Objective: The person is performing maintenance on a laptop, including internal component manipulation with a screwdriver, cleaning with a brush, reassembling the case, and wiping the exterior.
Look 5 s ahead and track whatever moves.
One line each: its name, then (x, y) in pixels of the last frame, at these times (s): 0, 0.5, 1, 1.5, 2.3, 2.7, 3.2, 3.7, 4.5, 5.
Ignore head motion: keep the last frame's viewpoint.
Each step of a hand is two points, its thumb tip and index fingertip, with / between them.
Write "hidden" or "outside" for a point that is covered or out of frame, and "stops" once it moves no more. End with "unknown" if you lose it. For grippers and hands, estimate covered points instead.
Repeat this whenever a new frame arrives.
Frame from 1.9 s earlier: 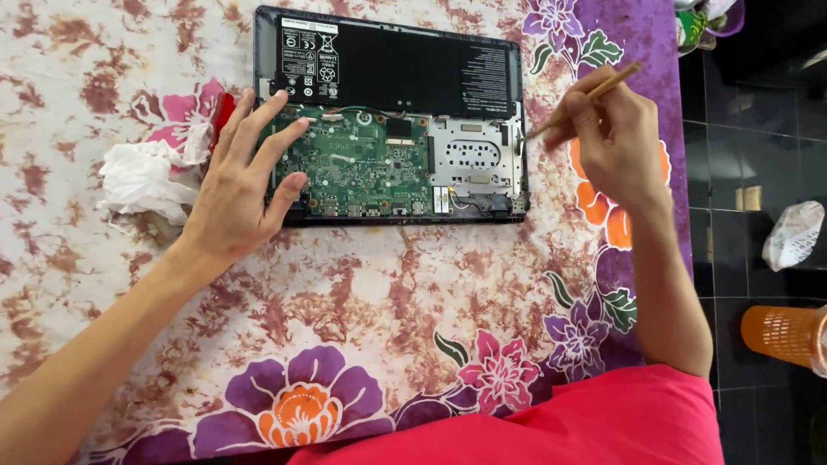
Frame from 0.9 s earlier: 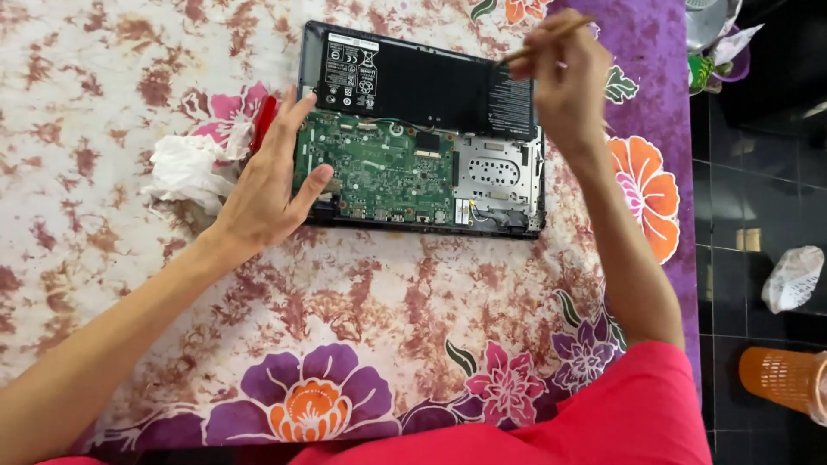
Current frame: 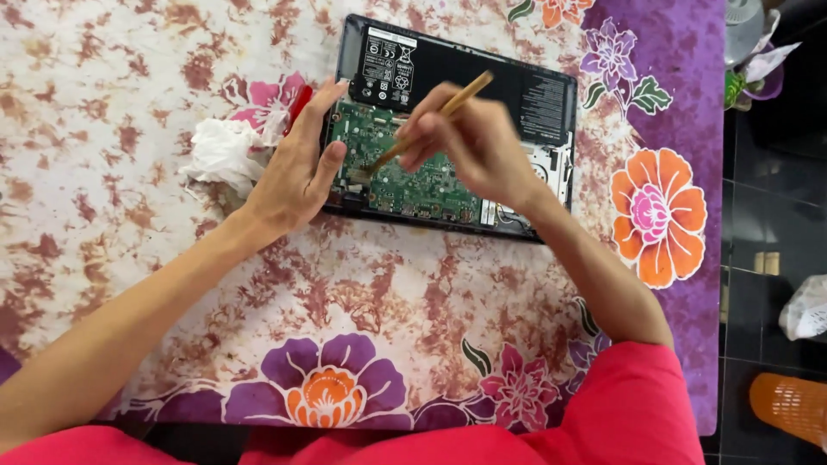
open laptop body: (450, 129) (448, 132) (459, 138) (456, 141) (447, 140) (451, 138) (451, 138) (453, 137) (457, 130) (432, 143)
wooden-handled brush: (429, 123) (506, 135) (604, 141) (592, 167) (423, 120) (391, 124) (260, 196) (276, 167) stops
left hand: (342, 144)/(345, 83) (345, 146)/(346, 86) (340, 124)/(338, 87) (326, 125)/(325, 80) (327, 173)/(325, 114) (304, 160)/(318, 105) (272, 128)/(290, 103) (340, 137)/(342, 93) (336, 88)/(326, 75) (296, 114)/(298, 108)
right hand: (420, 118)/(407, 135) (497, 128)/(485, 145) (605, 127)/(592, 136) (602, 156)/(584, 167) (417, 119)/(398, 128) (361, 136)/(350, 142) (316, 187)/(261, 164) (554, 165)/(577, 131) (583, 147)/(568, 136) (554, 123)/(556, 126)

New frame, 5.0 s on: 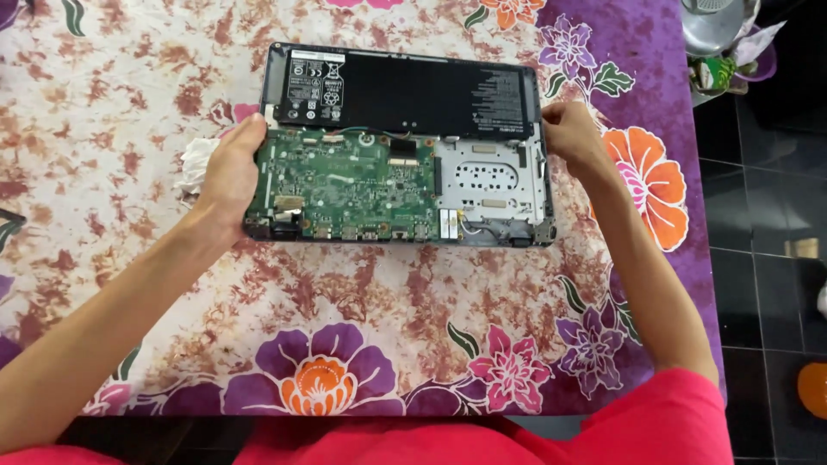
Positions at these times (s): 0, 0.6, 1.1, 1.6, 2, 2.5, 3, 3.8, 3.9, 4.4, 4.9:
open laptop body: (402, 143) (393, 139) (407, 134) (419, 133) (424, 143) (433, 143) (427, 138) stops
black laptop bottom cover: hidden (673, 79) (603, 88) (437, 132) (438, 144) (442, 142) (427, 133) (428, 135) (427, 133) (427, 142) (427, 142)
crumpled white tissue: (196, 165) (196, 165) (196, 165) (196, 165) (196, 165) (196, 165) (196, 165) (196, 165) (196, 165) (214, 180) (204, 100)
left hand: (267, 123)/(273, 121) (265, 119)/(266, 116) (297, 114)/(311, 122) (294, 89)/(315, 83) (329, 127)/(319, 101) (325, 132)/(323, 96) (314, 118)/(316, 80) (391, 189)/(376, 123) (388, 189)/(375, 124) (192, 182)/(254, 142) (235, 103)/(238, 91)
right hand: (523, 117)/(527, 121) (812, 4)/outside (620, 54)/(629, 59) (307, 81)/(301, 67) (504, 91)/(529, 84) (549, 150)/(570, 113) (523, 144)/(539, 110) (477, 154)/(482, 112) (470, 157)/(471, 113) (468, 159)/(465, 120) (462, 159)/(453, 129)

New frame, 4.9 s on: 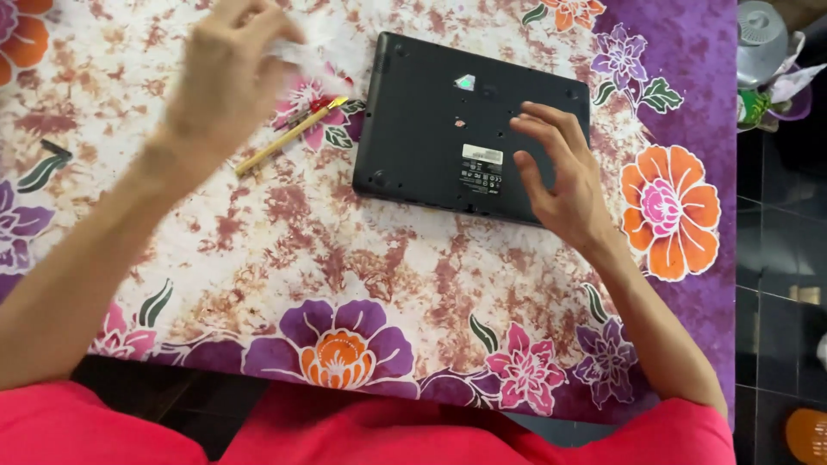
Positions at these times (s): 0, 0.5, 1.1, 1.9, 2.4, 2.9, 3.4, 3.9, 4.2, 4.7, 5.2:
crumpled white tissue: (291, 54) (439, 132) (415, 145) (388, 114) (412, 107) (415, 111) (429, 129) (446, 131) (433, 68) (520, 77) (506, 88)
left hand: (299, 67)/(305, 54) (428, 147)/(435, 111) (393, 144)/(422, 64) (388, 106)/(396, 66) (397, 120)/(397, 65) (381, 97)/(377, 50) (373, 94)/(376, 54) (380, 97)/(382, 60) (401, 119)/(397, 74) (398, 133)/(410, 96) (397, 134)/(414, 120)
right hand: (518, 152)/(513, 122) (447, 157)/(440, 143) (417, 165)/(426, 158) (396, 154)/(389, 154) (404, 151)/(395, 152) (373, 157)/(373, 153) (380, 164)/(375, 155) (399, 158)/(391, 148) (422, 91)/(411, 73) (518, 77)/(508, 74) (515, 99)/(494, 88)

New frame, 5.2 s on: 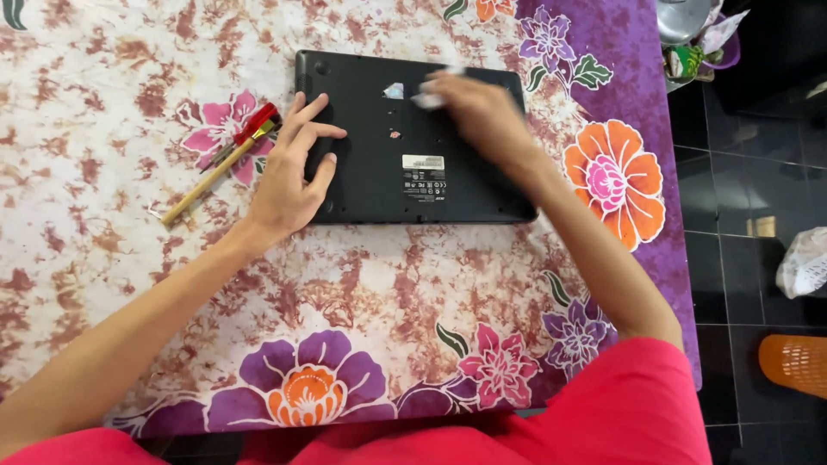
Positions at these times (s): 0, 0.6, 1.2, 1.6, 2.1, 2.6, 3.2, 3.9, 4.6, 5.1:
crumpled white tissue: (434, 93) (512, 127) (440, 127) (429, 183) (353, 170) (301, 195) (349, 139) (395, 86) (357, 66) (523, 82)
left hand: (330, 157)/(344, 141) (331, 155)/(345, 142) (330, 150)/(340, 132) (327, 143)/(338, 128) (315, 137)/(328, 110) (247, 115)/(263, 80) (240, 116)/(257, 81) (341, 163)/(347, 120) (357, 168)/(353, 118) (352, 164)/(348, 114)
right hand: (447, 101)/(424, 93) (522, 146)/(504, 135) (430, 123)/(406, 87) (432, 188)/(418, 184) (360, 175)/(354, 173) (300, 189)/(297, 192) (294, 130)/(278, 133) (411, 115)/(392, 93) (371, 64)/(353, 55) (537, 91)/(518, 81)

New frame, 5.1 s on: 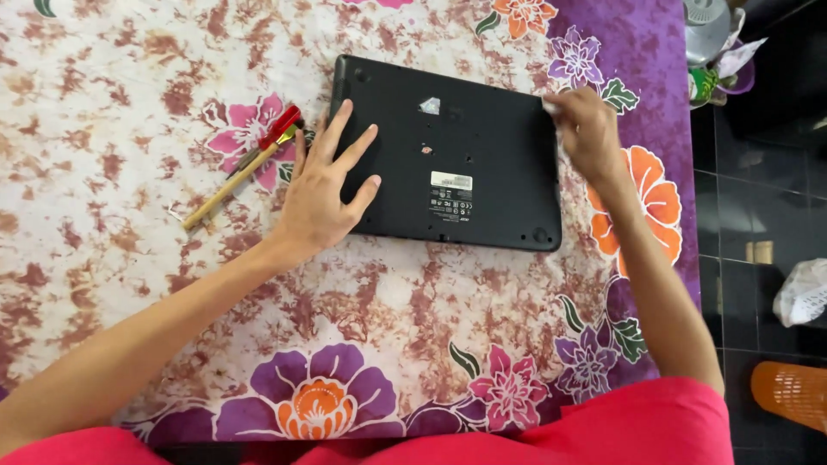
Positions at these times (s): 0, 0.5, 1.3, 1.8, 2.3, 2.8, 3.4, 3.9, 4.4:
crumpled white tissue: (552, 103) (529, 155) (393, 184) (455, 217) (497, 153) (417, 155) (488, 160) (517, 177) (365, 213)
left hand: (376, 177)/(376, 127) (376, 177)/(380, 131) (366, 169)/(375, 131) (371, 174)/(375, 131) (373, 178)/(377, 134) (372, 177)/(378, 137) (368, 179)/(375, 139) (371, 181)/(379, 141) (354, 175)/(340, 111)
right hand: (565, 114)/(546, 102) (535, 178)/(518, 163) (407, 251)/(376, 226) (457, 221)/(446, 202) (501, 157)/(468, 167) (405, 191)/(393, 184) (495, 167)/(490, 156) (514, 176)/(522, 170) (365, 198)/(370, 191)

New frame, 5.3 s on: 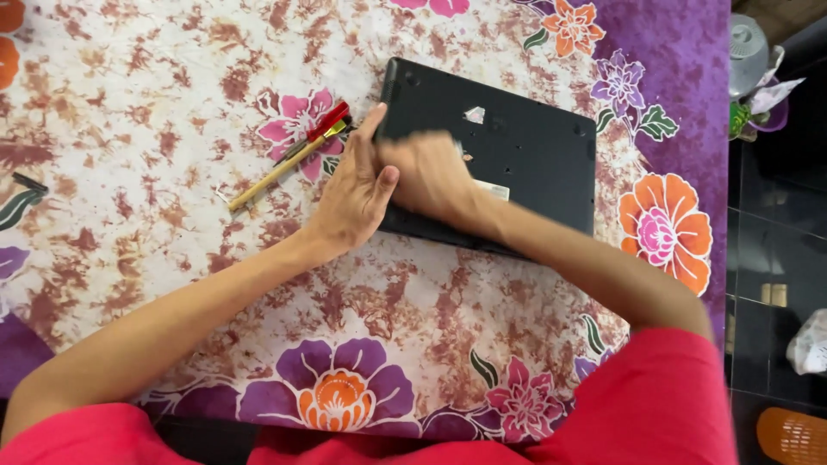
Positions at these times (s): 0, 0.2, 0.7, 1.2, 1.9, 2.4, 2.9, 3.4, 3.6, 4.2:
crumpled white tissue: (453, 150) (463, 138) (523, 165) (527, 202) (539, 138) (496, 122) (421, 99) (412, 83) (396, 139) (446, 79)
left hand: (399, 170)/(385, 110) (404, 170)/(399, 121) (407, 168)/(408, 134) (406, 167)/(408, 134) (406, 167)/(408, 134) (406, 169)/(409, 134) (384, 165)/(375, 103) (366, 156)/(361, 95) (369, 159)/(365, 99) (368, 156)/(365, 107)
right hand: (387, 161)/(399, 163) (452, 121)/(468, 125) (519, 149)/(533, 160) (528, 184)/(543, 192) (536, 104)/(548, 134) (482, 89)/(506, 113) (406, 59)/(422, 85) (406, 39)/(422, 69) (377, 85)/(395, 103) (381, 69)/(381, 81)

